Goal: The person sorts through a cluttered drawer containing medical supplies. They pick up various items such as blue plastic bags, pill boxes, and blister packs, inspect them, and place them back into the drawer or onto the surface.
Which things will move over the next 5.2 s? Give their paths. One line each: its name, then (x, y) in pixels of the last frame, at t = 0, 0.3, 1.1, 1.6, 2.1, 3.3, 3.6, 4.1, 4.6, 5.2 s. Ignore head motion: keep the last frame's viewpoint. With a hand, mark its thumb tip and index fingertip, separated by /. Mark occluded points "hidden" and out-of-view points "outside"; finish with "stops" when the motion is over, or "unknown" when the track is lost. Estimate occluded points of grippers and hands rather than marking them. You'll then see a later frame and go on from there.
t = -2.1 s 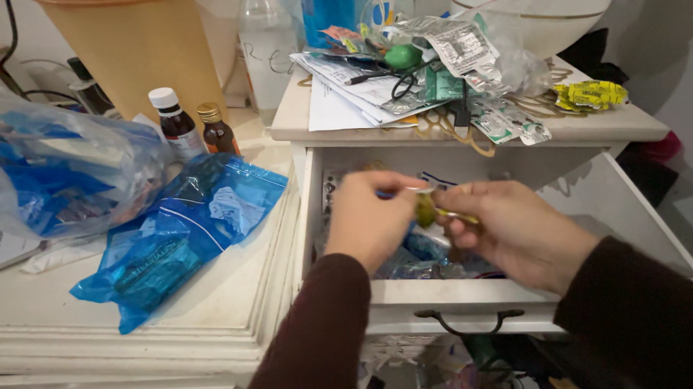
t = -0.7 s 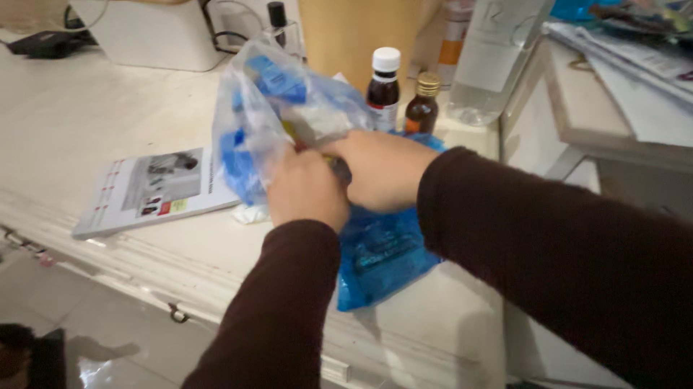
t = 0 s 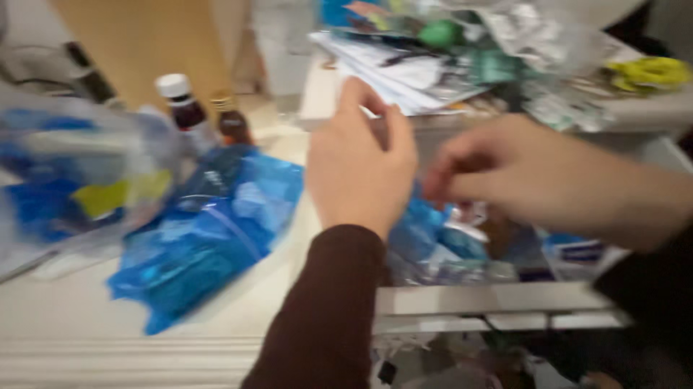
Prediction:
white Hansaplast Aqua Protect packet: hidden (621, 253) (502, 182) (410, 170) (411, 175) (422, 176) (401, 167) stops
blue and orange Hansaplast packet: hidden (542, 245) (542, 245) (542, 245) (542, 245) (541, 182) (480, 193) (481, 207) (502, 212) (462, 207)
small blue zip bag: hidden (612, 251) (612, 251) (564, 190) (475, 174) hidden hidden (482, 179) (604, 167) (517, 241)
bunch of white wrapped plasters with blue logos: (518, 181) (518, 181) (518, 181) (518, 181) hidden hidden hidden hidden (583, 193) (554, 223)
left hand: (393, 112)/(377, 116) (532, 221)/(547, 192) (501, 183)/(488, 180) (407, 171)/(404, 171) (412, 180)/(408, 187) (446, 186)/(442, 181) (440, 166)/(439, 175) (449, 193)/(441, 183) (441, 191)/(440, 191) (425, 179)/(420, 180)
right hand: (450, 194)/(441, 192) (624, 266)/(601, 246) (587, 161)/(565, 167) (568, 218)/(571, 200) (463, 203)/(488, 184) (531, 161)/(518, 174) (524, 158)/(496, 174) (492, 201)/(497, 182) (589, 193)/(586, 199) (566, 231)/(573, 188)

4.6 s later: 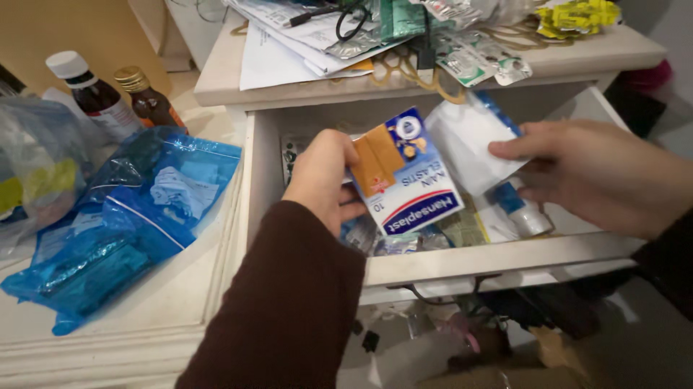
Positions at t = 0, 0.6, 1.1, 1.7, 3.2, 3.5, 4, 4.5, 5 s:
white Hansaplast Aqua Protect packet: (313, 139) (305, 137) (371, 126) (451, 177) (421, 183) (407, 177) (396, 156) (392, 148) (418, 150)
blue and orange Hansaplast packet: (403, 173) (360, 171) (449, 170) (527, 184) (499, 184) (441, 196) stops
small blue zip bag: (493, 113) (419, 202) hidden hidden hidden (507, 225) stops
bunch of white wrapped plasters with blue logos: (468, 144) (443, 176) hidden hidden (551, 191) (500, 149) (455, 144) (450, 158) (497, 134)
left hand: (350, 156)/(357, 157) (329, 145)/(330, 146) (389, 167)/(373, 170) (430, 170)/(416, 151) (396, 132)/(428, 143) (373, 136)/(406, 128) (398, 115)/(430, 118) (408, 129)/(416, 134) (438, 141)/(423, 130)
right hand: (499, 145)/(500, 152) (478, 187)/(490, 142) (473, 153)/(463, 167) (499, 134)/(476, 141) (500, 154)/(490, 151) (482, 132)/(489, 124) (411, 180)/(447, 150) (455, 169)/(438, 171) (527, 149)/(530, 98)

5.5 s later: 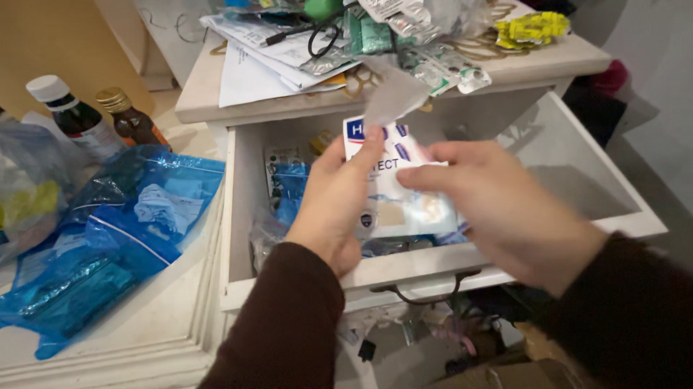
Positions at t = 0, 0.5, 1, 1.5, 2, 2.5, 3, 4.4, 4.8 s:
white Hansaplast Aqua Protect packet: (398, 178) (415, 189) (403, 169) (374, 177) (401, 163) (347, 156) (340, 144) (390, 161) (389, 152)
bunch of white wrapped plasters with blue logos: (442, 173) (460, 148) (485, 136) (450, 193) (472, 161) (481, 166) (456, 188) (465, 132) (474, 139)
left hand: (376, 132)/(387, 134) (377, 146)/(400, 146) (343, 132)/(370, 132) (347, 150)/(368, 141) (347, 141)/(358, 141) (333, 139)/(346, 134) (244, 119)/(362, 124) (401, 131)/(380, 88) (396, 157)/(409, 116)
right hand: (404, 173)/(393, 173) (422, 151)/(408, 160) (452, 115)/(434, 115) (401, 156)/(380, 164) (438, 118)/(429, 127) (465, 119)/(438, 123) (377, 141)/(387, 174) (449, 175)/(454, 138) (427, 152)/(429, 146)

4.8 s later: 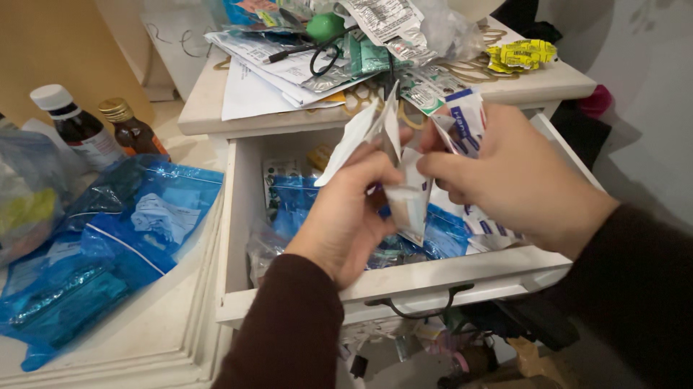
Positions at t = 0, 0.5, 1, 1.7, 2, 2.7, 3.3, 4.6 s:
white Hansaplast Aqua Protect packet: (388, 168) (373, 179) (404, 167) (349, 168) (361, 164) (34, 152) (86, 204) (86, 204)
bunch of white wrapped plasters with blue logos: (468, 157) (481, 158) (444, 124) (480, 168) (482, 182) (218, 143) (301, 173) (493, 184)
left hand: (394, 173)/(406, 133) (375, 156)/(380, 153) (373, 166)/(385, 171) (343, 134)/(352, 141) (368, 143)/(393, 131) outside (134, 108)/(73, 86) (367, 176)/(373, 179)
right hand: (424, 168)/(425, 162) (428, 165)/(437, 158) (400, 164)/(431, 154) (446, 132)/(451, 127) (462, 146)/(436, 151) (142, 136)/(177, 149) (269, 154)/(249, 141) (478, 162)/(471, 165)

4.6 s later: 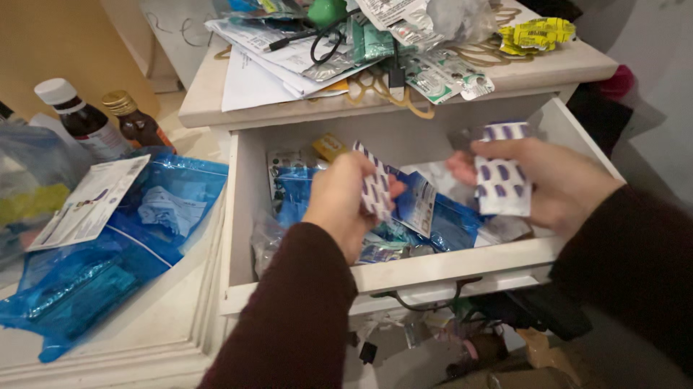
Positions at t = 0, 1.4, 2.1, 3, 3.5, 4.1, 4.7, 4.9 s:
blue and orange Hansaplast packet: (412, 202) (409, 192) (400, 181) (406, 201) (411, 193) (401, 188) (409, 182) (409, 181)
bunch of white wrapped plasters with blue logos: (502, 173) (442, 166) (467, 147) (454, 204) (430, 169) (418, 175) (420, 171) (418, 168)
left hand: (369, 167)/(376, 170) (382, 174)/(389, 175) (376, 168)/(351, 154) (400, 172)/(363, 173) (412, 169)/(376, 159) (403, 170)/(364, 153) (401, 168)/(362, 150) (405, 172)/(363, 148)
right hand: (486, 150)/(480, 154) (423, 195)/(434, 195) (438, 167)/(451, 170) (432, 211)/(443, 165) (426, 169)/(424, 164) (418, 187)/(427, 174) (445, 174)/(449, 173) (445, 178)/(440, 181)

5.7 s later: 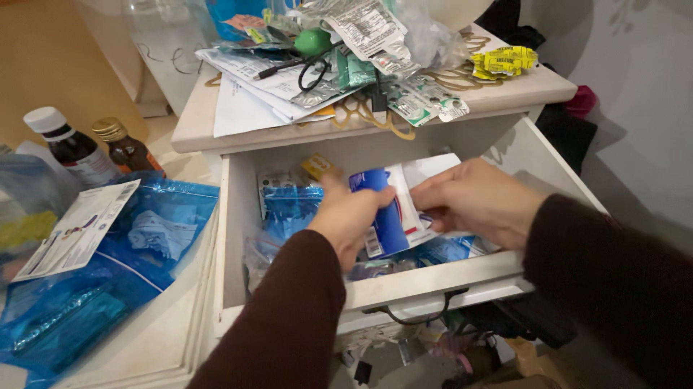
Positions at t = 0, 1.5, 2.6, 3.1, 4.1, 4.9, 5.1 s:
blue and orange Hansaplast packet: (395, 207) (414, 201) (408, 196) (404, 200) (406, 206) (408, 217) (407, 219)
left hand: (392, 186)/(360, 177) (387, 180)/(382, 182) (379, 187)/(361, 161) (406, 200)/(356, 184) (382, 174)/(360, 188) (397, 185)/(389, 192) (398, 184)/(387, 193)
right hand: (413, 201)/(405, 207) (412, 193)/(423, 186) (427, 178)/(422, 172) (421, 178)/(411, 185) (411, 177)/(402, 197) (411, 178)/(403, 184) (403, 189)/(402, 189)

